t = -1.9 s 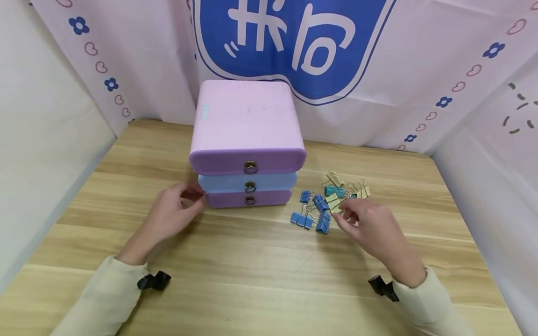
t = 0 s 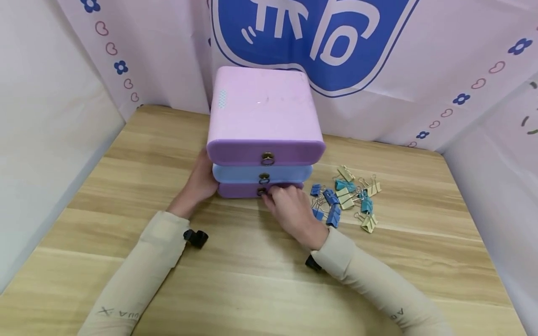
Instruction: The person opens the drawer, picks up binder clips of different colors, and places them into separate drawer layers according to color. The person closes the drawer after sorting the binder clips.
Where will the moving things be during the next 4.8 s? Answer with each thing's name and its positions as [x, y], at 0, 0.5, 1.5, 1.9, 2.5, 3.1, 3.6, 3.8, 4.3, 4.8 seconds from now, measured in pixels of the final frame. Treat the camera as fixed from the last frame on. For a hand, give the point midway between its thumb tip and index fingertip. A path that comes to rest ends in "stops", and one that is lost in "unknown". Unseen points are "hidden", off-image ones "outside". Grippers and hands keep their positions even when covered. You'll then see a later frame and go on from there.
purple drawer with ring pull: [260, 190] [260, 191] [259, 199] [259, 202] [262, 206] [267, 207] stops
right hand: [262, 201] [263, 202] [263, 222] [261, 230] [262, 238] [269, 236] [282, 241] [289, 245] [313, 232] [334, 213]

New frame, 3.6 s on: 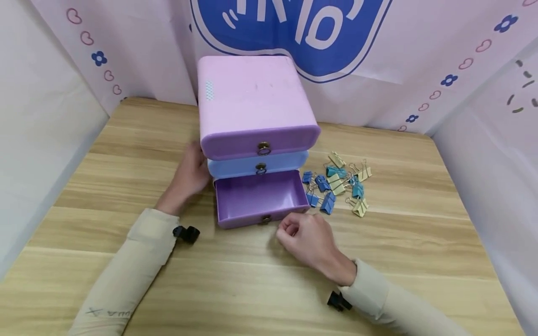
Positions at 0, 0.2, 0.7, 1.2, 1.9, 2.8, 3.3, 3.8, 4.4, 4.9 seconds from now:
large blue binder clip: [328, 203] [328, 203] [328, 203] [328, 203] [328, 203] [329, 202] [335, 203] [340, 192] [313, 176] [284, 179]
right hand: [274, 231] [281, 234] [304, 220] [325, 201] [326, 190] [320, 194] [329, 197] [337, 189] [310, 175] [282, 175]

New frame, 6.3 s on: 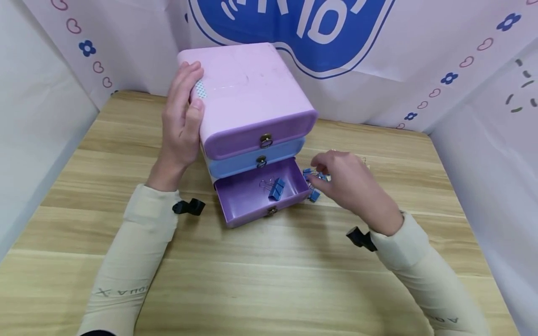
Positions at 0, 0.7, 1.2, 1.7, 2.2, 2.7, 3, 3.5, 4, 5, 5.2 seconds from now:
large blue binder clip: [314, 195] [314, 195] [314, 195] [315, 195] [320, 198] [325, 210] [324, 211] [324, 215] [331, 204] [280, 184] [269, 190]
medium blue binder clip: [322, 178] [323, 181] [320, 179] [319, 184] [327, 186] [331, 191] stops
right hand: [303, 174] [315, 185] [311, 182] [314, 183] [324, 188] [328, 198] [326, 201] [326, 207] [333, 196] [278, 175] [264, 179]

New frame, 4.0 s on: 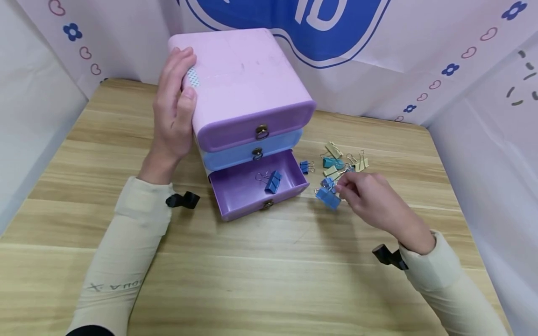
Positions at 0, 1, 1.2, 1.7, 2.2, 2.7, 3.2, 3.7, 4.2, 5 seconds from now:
large blue binder clip: [328, 198] [276, 178] [265, 184] [255, 190] stops
right hand: [330, 190] [274, 169] [260, 172] [248, 181] [272, 173] [318, 177] [329, 183] [321, 185] [319, 187] [315, 183]

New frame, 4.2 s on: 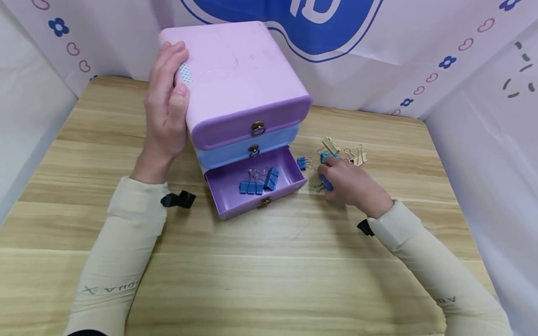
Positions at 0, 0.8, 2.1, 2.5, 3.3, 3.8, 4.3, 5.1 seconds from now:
medium blue binder clip: [326, 182] [325, 181] [287, 168] [287, 169] [286, 178] stops
right hand: [317, 184] [313, 180] [274, 168] [277, 170] [302, 158] [294, 161] stops

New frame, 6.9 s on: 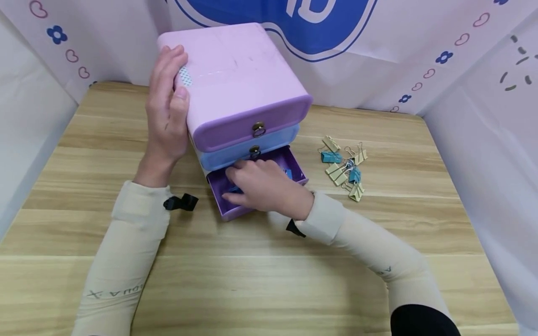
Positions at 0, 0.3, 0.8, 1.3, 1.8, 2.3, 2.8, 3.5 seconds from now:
right hand: [225, 191] [220, 192] [239, 179] [277, 186] [289, 212] [280, 211] [277, 206] [270, 194]

